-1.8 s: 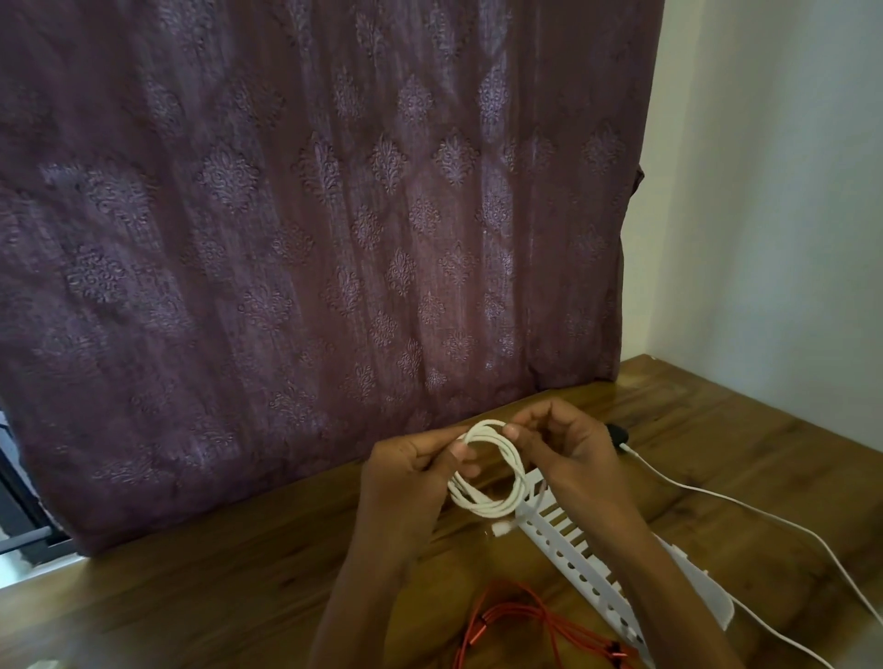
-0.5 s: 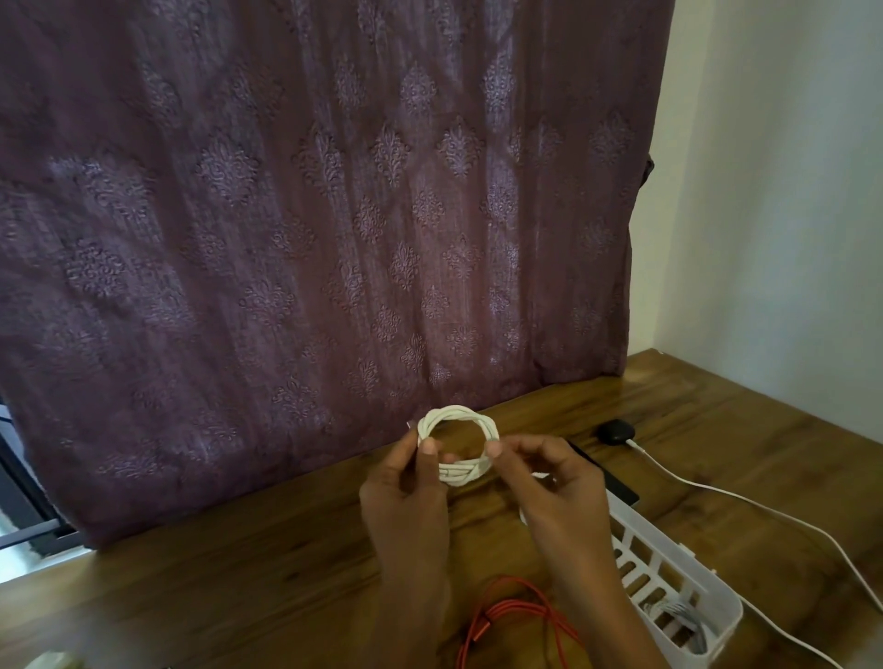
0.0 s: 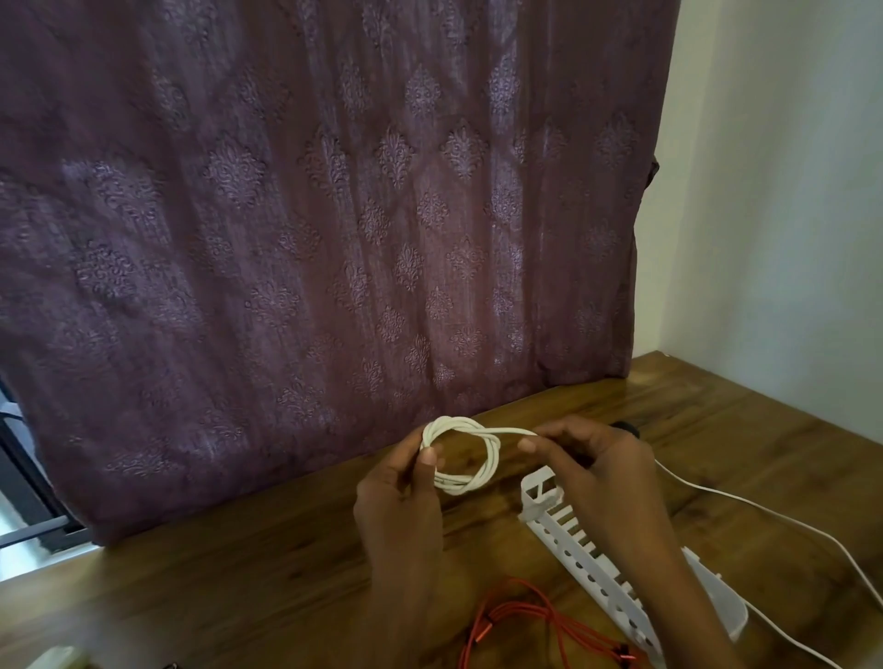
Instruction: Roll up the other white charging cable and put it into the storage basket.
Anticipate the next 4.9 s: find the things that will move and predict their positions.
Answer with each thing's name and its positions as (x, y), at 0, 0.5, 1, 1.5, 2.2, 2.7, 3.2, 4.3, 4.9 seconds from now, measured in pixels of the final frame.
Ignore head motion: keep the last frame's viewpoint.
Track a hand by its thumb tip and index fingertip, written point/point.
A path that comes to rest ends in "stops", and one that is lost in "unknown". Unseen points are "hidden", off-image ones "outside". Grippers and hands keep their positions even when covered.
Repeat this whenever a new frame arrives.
white charging cable: (461, 454) (489, 447) (497, 455) (508, 469) (487, 447) (476, 446) (487, 452) (623, 553) (618, 573)
left hand: (430, 447)/(436, 414) (456, 441)/(468, 422) (471, 453)/(454, 398) (488, 475)/(500, 470) (465, 452)/(472, 440) (458, 456)/(464, 445) (475, 467)/(485, 457) (604, 554)/(587, 519) (607, 564)/(583, 526)
right hand: (518, 440)/(518, 441) (520, 452)/(500, 446) (506, 459)/(491, 445) (526, 445)/(501, 455) (504, 471)/(489, 454) (498, 462)/(482, 461) (505, 484)/(518, 460) (657, 560)/(648, 544) (649, 580)/(639, 561)

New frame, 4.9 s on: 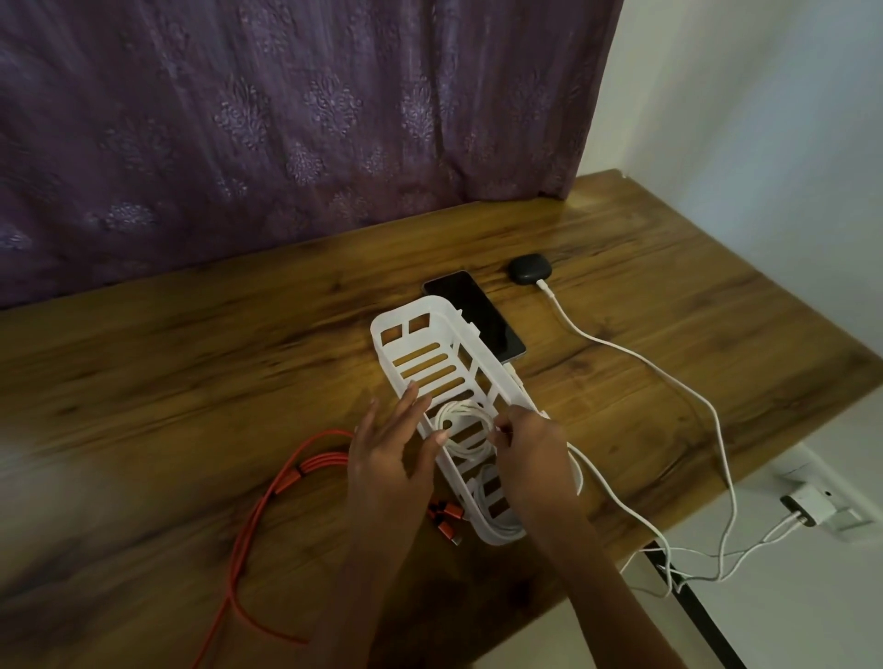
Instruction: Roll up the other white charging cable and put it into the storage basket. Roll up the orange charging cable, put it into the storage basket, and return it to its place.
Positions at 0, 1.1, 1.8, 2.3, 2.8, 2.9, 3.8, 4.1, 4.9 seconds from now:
orange charging cable: (306, 472) (306, 472) (269, 462) outside outside outside hidden hidden hidden
left hand: (443, 427)/(427, 382) (278, 553)/(290, 519) (187, 529)/(209, 495) outside/(80, 282) outside outside unknown
right hand: (494, 440)/(493, 417) (386, 521)/(392, 466) (317, 449)/(319, 457) (69, 214)/(122, 216) (48, 33)/outside (70, 37)/outside outside outside outside

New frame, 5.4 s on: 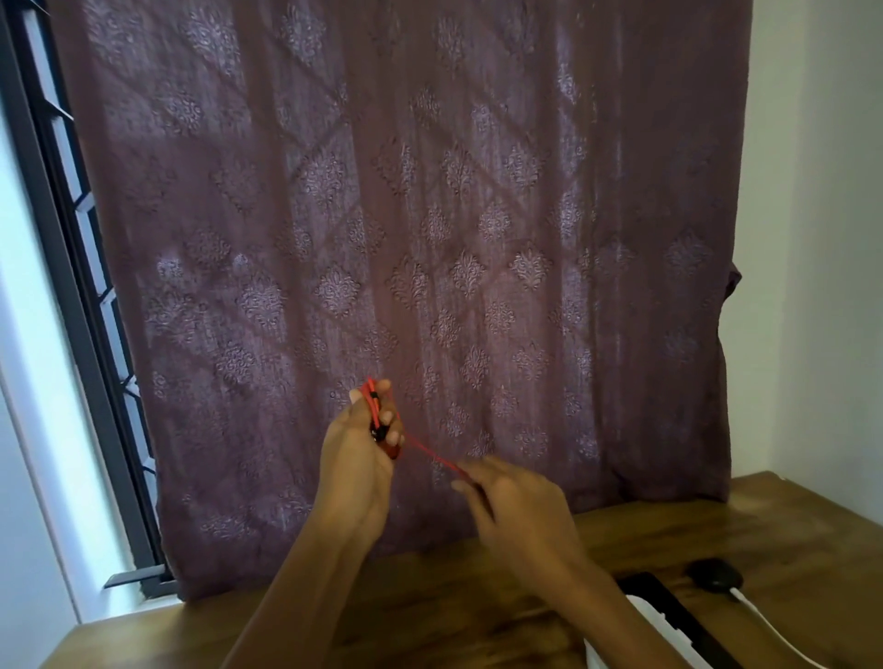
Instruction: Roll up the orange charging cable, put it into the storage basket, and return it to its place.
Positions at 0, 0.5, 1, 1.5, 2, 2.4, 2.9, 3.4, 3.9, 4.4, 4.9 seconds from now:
orange charging cable: (379, 418) (417, 430) (461, 426) (414, 396) (386, 387) (470, 443) (442, 410) (391, 405) (464, 471) (449, 465) (439, 482)
left hand: (355, 388)/(394, 386) (407, 405)/(439, 424) (448, 392)/(473, 408) (379, 348)/(416, 372) (401, 379)/(417, 405) (463, 398)/(487, 444) (414, 361)/(448, 386) (412, 408)/(424, 429) (455, 412)/(469, 466) (422, 408)/(438, 449) (413, 429)/(424, 473)
right hand: (454, 485)/(452, 487) (425, 443)/(424, 446) (464, 358)/(460, 360) (459, 433)/(450, 453) (445, 473)/(430, 464) (464, 405)/(464, 403) (488, 418)/(475, 416) (438, 504)/(421, 490) (465, 403)/(449, 410) (473, 456)/(447, 452) (447, 500)/(451, 444)

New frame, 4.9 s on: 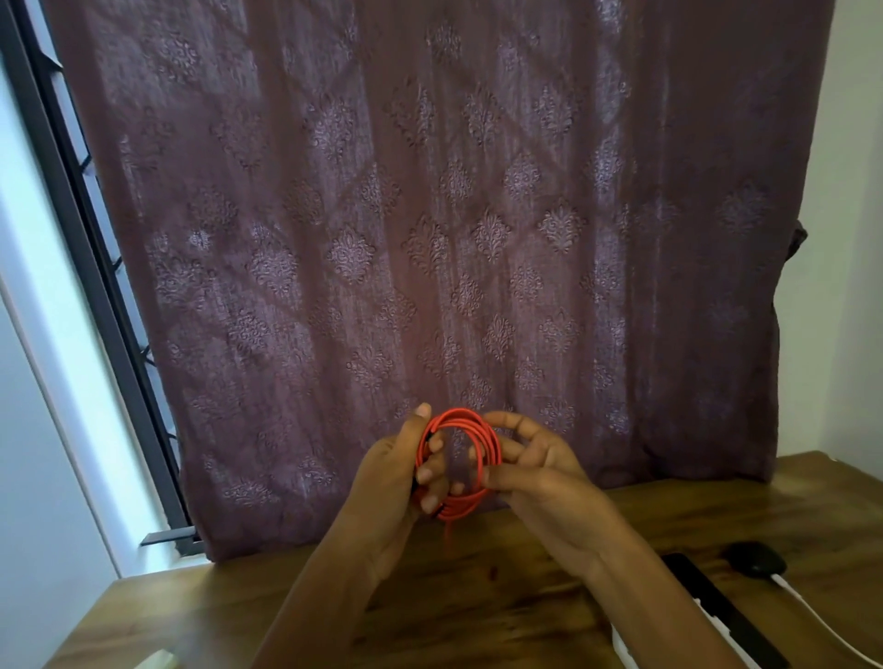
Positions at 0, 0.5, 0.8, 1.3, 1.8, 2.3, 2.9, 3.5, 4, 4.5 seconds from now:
orange charging cable: (458, 462) (475, 462) (458, 466) (464, 466) (494, 478) (517, 489) (512, 474) (528, 496) (530, 479) (514, 483)
left hand: (429, 404)/(442, 452) (435, 410)/(457, 454) (425, 414)/(445, 460) (427, 415)/(451, 456) (449, 448)/(495, 482) (510, 452)/(531, 441) (488, 442)/(498, 430) (508, 456)/(520, 445) (515, 448)/(529, 435) (494, 453)/(490, 430)
right hand: (467, 481)/(472, 420) (493, 440)/(494, 442) (513, 435)/(487, 444) (523, 444)/(511, 456) (530, 450)/(509, 452) (535, 429)/(524, 429) (548, 475)/(511, 461) (524, 505)/(525, 454) (540, 474)/(538, 470) (554, 460)/(563, 494)

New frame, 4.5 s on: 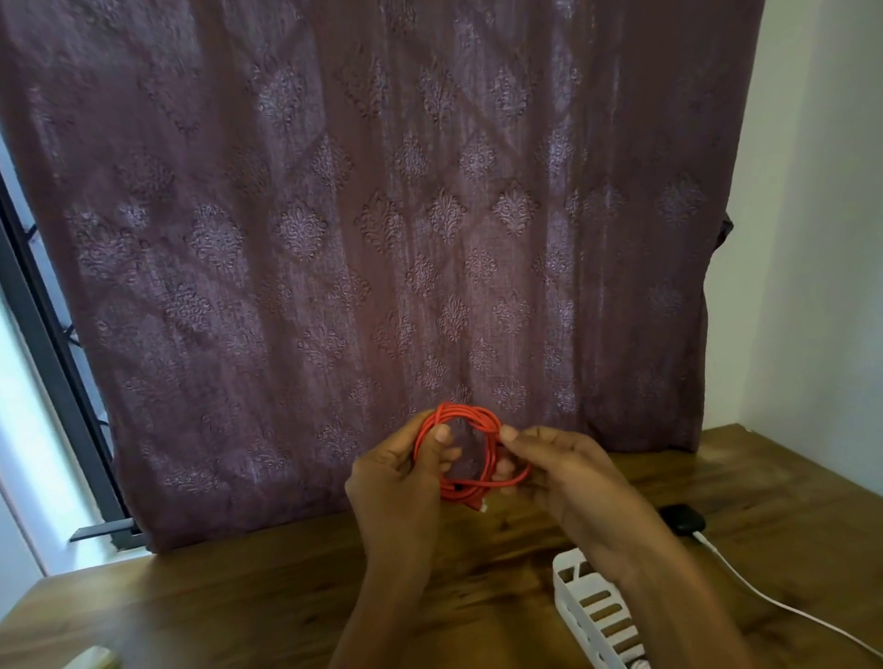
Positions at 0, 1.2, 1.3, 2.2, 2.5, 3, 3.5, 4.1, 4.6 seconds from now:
orange charging cable: (461, 452) (473, 468) (482, 483) (465, 483) (450, 490) (451, 482) (446, 469) (452, 465) (477, 468)
left hand: (444, 426)/(439, 403) (449, 466)/(452, 453) (461, 478)/(446, 438) (443, 456)/(441, 430) (430, 461)/(428, 438) (436, 453)/(434, 433) (433, 446)/(424, 424) (435, 444)/(424, 417) (451, 455)/(455, 432)
right hand: (499, 429)/(506, 461) (508, 437)/(488, 442) (506, 442)/(487, 443) (495, 474)/(470, 476) (471, 498)/(461, 474) (477, 483)/(498, 442) (460, 467)/(463, 472) (506, 440)/(507, 473) (538, 465)/(523, 471)

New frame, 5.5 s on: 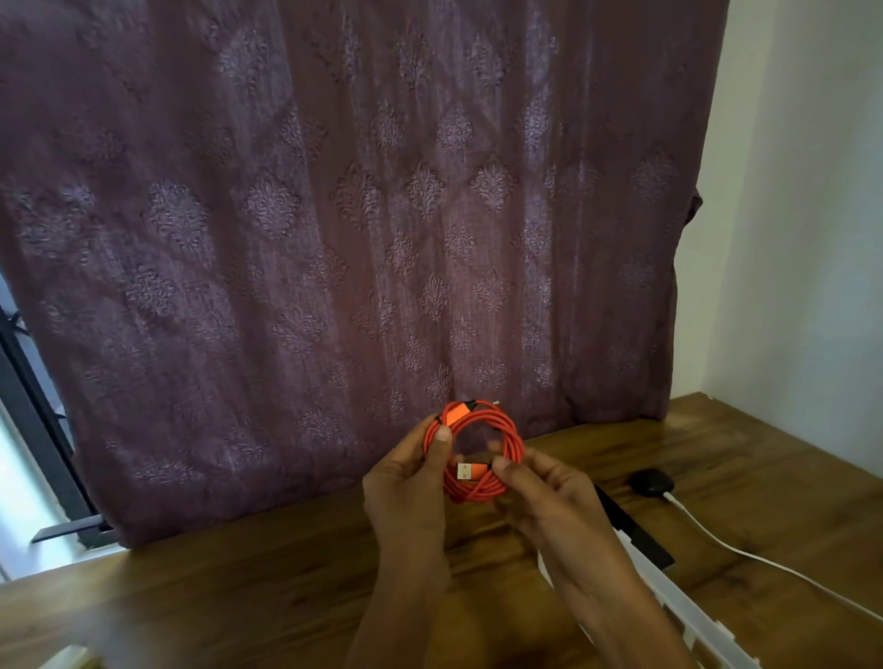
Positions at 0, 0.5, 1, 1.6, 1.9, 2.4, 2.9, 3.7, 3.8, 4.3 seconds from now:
orange charging cable: (473, 450) (518, 466) (638, 529) (565, 611) (558, 623) (549, 608) (726, 431) stops
white plastic storage basket: (665, 607) (665, 607) (665, 607) (665, 607) (665, 607) (665, 607) (693, 561) (777, 540) (815, 499) outside
left hand: (449, 430)/(443, 409) (481, 456)/(490, 445) (551, 548)/(559, 538) (567, 557)/(548, 545) (567, 563)/(555, 553) (563, 564)/(556, 563) (621, 615)/(581, 590) (705, 599)/(649, 537) (730, 565)/(673, 505) (857, 456)/(802, 423)
right hand: (491, 462)/(480, 449) (526, 496)/(541, 477) (650, 537)/(653, 540) (595, 561)/(601, 552) (593, 564)/(596, 561) (599, 591)/(602, 565) (687, 595)/(686, 564) (777, 577)/(747, 560) (807, 544)/(779, 529) outside

